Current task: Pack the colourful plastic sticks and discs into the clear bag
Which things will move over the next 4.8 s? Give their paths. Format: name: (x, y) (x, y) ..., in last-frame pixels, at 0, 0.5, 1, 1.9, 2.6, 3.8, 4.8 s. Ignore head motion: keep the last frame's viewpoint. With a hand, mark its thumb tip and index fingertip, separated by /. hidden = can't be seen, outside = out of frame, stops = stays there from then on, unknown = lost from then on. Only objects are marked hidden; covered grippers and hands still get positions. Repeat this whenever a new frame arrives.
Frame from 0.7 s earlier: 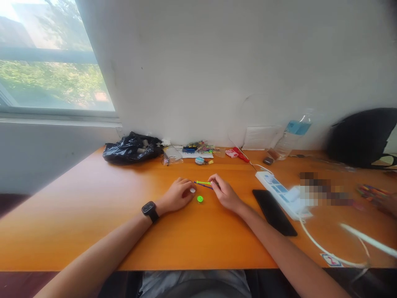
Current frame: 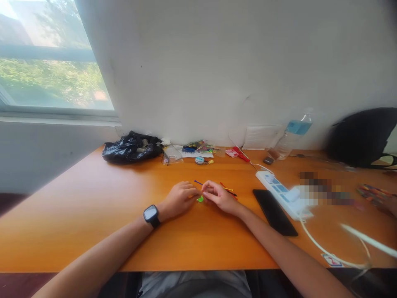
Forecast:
yellow-green plastic stick: hidden hidden (211, 195) (211, 196) (209, 197) (208, 198) (202, 201)
left hand: (199, 196)/(202, 197) (201, 197)/(203, 201) (201, 198)/(203, 201) (201, 199)/(203, 203) (201, 197)/(199, 203) (199, 201)/(195, 206) (185, 183)/(185, 185)
right hand: (203, 193)/(204, 192) (205, 195)/(205, 197) (204, 197)/(205, 200) (204, 197)/(205, 198) (206, 198)/(207, 200) (205, 199)/(207, 199) (210, 194)/(226, 212)

